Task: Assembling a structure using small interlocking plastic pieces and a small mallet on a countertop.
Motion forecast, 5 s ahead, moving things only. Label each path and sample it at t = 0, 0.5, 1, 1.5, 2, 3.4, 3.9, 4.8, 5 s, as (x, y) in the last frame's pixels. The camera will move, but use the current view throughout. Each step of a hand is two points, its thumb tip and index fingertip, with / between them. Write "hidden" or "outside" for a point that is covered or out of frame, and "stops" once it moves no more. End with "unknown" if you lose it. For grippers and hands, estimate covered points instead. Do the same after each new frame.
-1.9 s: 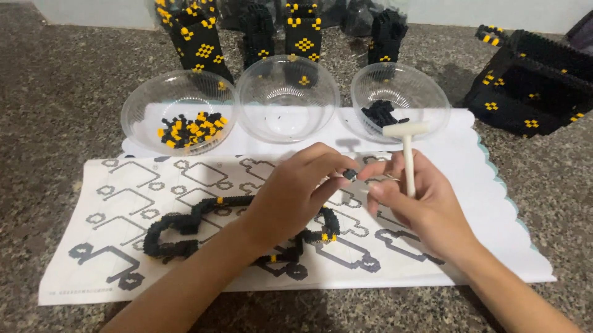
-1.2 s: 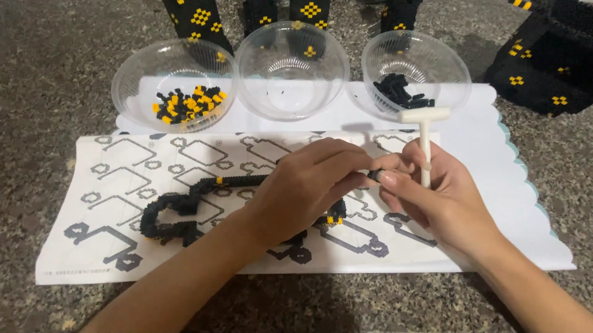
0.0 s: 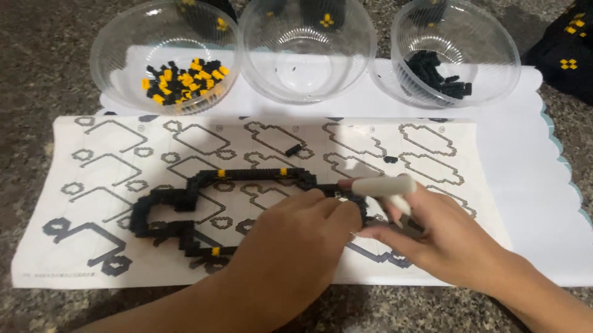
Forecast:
small white mallet: (391, 192) (407, 179) (400, 187) (432, 209) (429, 202) (410, 180) stops
black and yellow brick frame: (246, 213) (288, 194) (287, 196) (295, 192) stops
left hand: (337, 231)/(341, 235) (375, 243)/(359, 258) (373, 260)/(356, 270) (389, 258)/(358, 286) (381, 274)/(378, 258) (362, 245)/(381, 248) (379, 249)/(382, 237) (383, 245)/(390, 237) (390, 239)/(395, 243)
right hand: (367, 234)/(358, 191) (375, 261)/(376, 196) (373, 269)/(370, 189) (384, 271)/(378, 215) (383, 283)/(375, 203) (387, 262)/(369, 184) (386, 257)/(422, 221) (388, 247)/(370, 196) (387, 249)/(372, 199)

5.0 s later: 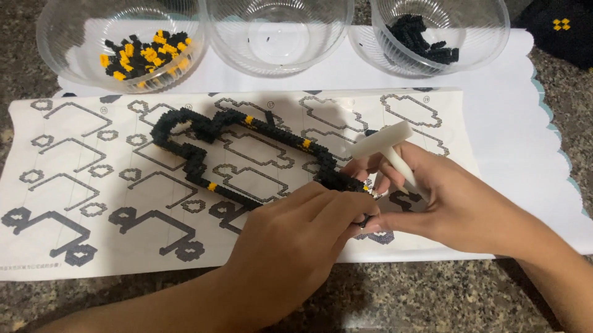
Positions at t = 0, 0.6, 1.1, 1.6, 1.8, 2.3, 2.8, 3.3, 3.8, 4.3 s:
left hand: (362, 213)/(368, 217) (343, 229)/(374, 224) (348, 218)/(357, 218) (348, 235)/(353, 212) (349, 235)/(353, 212) (354, 237)/(354, 207) (351, 236)/(353, 206) (362, 236)/(364, 225) (351, 227)/(364, 225) (338, 228)/(368, 227)
right hand: (367, 225)/(351, 174) (363, 232)/(347, 171) (367, 225)/(412, 189) (367, 229)/(396, 192) (368, 229)/(372, 187) (367, 229)/(365, 185) (369, 230)/(367, 183) (367, 227)/(364, 186) (368, 222)/(367, 188) (366, 217)/(372, 190)

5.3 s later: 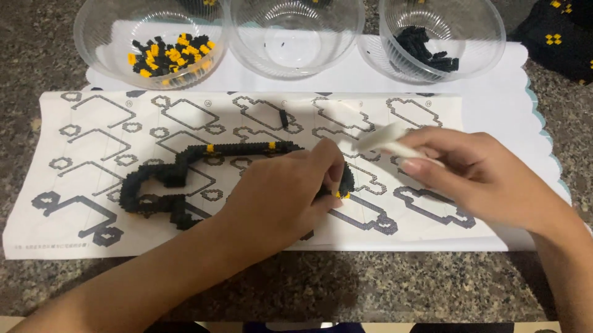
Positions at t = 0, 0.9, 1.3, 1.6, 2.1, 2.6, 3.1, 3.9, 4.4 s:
small white mallet: (389, 144) (371, 172) (378, 165) (372, 181) (366, 177) (370, 164) (376, 167) (508, 33) (428, 75)
black and yellow brick frame: (236, 187) (233, 184) (233, 184) (234, 185) (235, 185) (235, 185) (234, 185) (224, 181) (226, 181)
left hand: (337, 206)/(330, 179) (334, 202)/(324, 174) (334, 198)/(325, 173) (333, 199)/(324, 176) (337, 202)/(324, 175) (336, 201)/(323, 175) (336, 200)/(323, 174) (321, 204)/(323, 182) (326, 205)/(334, 187)
right hand: (409, 169)/(385, 159) (414, 188)/(396, 193) (412, 185)/(402, 187) (400, 197)/(400, 210) (393, 194)/(397, 206) (413, 182)/(396, 189) (414, 186)/(394, 182) (496, 63)/(485, 87) (429, 107)/(428, 109)

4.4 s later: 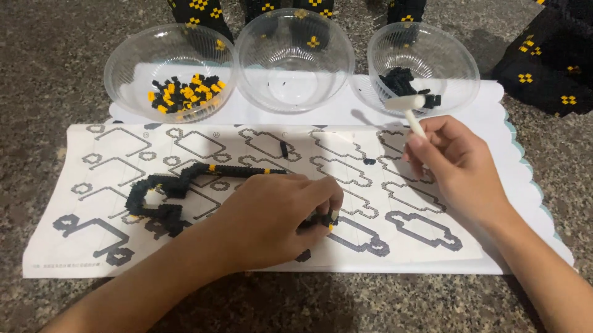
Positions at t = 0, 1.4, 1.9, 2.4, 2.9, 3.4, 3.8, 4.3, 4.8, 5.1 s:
small white mallet: (410, 112) (430, 115) (401, 133) (402, 135) (391, 145) (453, 114) (478, 94) (519, 83) (525, 83) (537, 79)
left hand: (321, 227)/(328, 211) (330, 190)/(326, 174) (311, 160)/(306, 139) (317, 189)/(315, 173) (307, 200)/(314, 178) (306, 201)/(316, 182) (314, 193)/(317, 182) (437, 86)/(444, 77) (428, 91)/(437, 82) (418, 49)/(429, 38)
right hand: (412, 139)/(411, 141) (402, 158)/(426, 154) (386, 171)/(413, 170) (384, 171)/(416, 171) (381, 177)/(411, 178) (420, 134)/(412, 143) (458, 107)/(457, 100) (499, 91)/(480, 87) (504, 88)/(478, 91) (513, 86)/(485, 90)

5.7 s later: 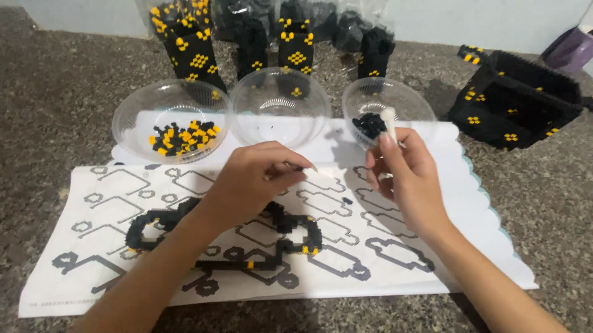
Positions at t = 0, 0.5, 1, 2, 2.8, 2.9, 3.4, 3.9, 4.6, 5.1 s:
small white mallet: (390, 125) (380, 140) (368, 148) (330, 212) (330, 228) (331, 226) (329, 226) (325, 235) stops
small black brick: (299, 169) (306, 202) (303, 237) hidden hidden hidden hidden hidden hidden hidden
left hand: (302, 175)/(308, 164) (303, 209)/(318, 195) (296, 245)/(304, 229) (295, 248)/(303, 232) (296, 249)/(302, 236) (297, 247)/(302, 236) (298, 251)/(301, 236) (298, 249)/(295, 240) (293, 254)/(296, 234) (289, 259)/(294, 228)
right hand: (386, 136)/(376, 141) (385, 150)/(363, 154) (373, 161)/(358, 164) (345, 222)/(336, 215) (343, 237)/(343, 236) (342, 236)/(345, 235) (345, 235)/(344, 234) (339, 242)/(347, 247) (340, 243)/(333, 238) (338, 244)/(336, 235)

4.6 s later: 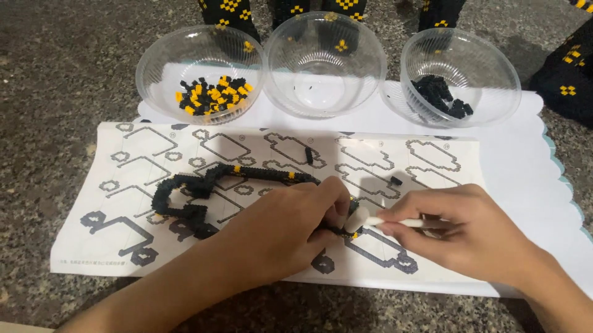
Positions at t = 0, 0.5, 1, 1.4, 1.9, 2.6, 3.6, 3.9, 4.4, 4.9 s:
small white mallet: (371, 221) (373, 220) (361, 227) (366, 218) (357, 224) (459, 113) (370, 218) (365, 222) (449, 112) (465, 131)
left hand: (331, 239)/(337, 217) (326, 244)/(334, 210) (317, 228)/(332, 207) (312, 225)/(320, 211) (318, 229)/(326, 209) (341, 238)/(347, 217) (325, 235)/(337, 206) (329, 236)/(337, 206) (343, 234)/(357, 190) (329, 188)/(335, 149)
right hand: (389, 232)/(380, 226) (388, 234)/(386, 223) (378, 246)/(367, 235) (387, 239)/(379, 230) (376, 245)/(371, 236) (469, 132)/(464, 135) (383, 231)/(403, 246) (380, 235)/(372, 236) (459, 127)/(443, 132) (475, 114)/(448, 121)

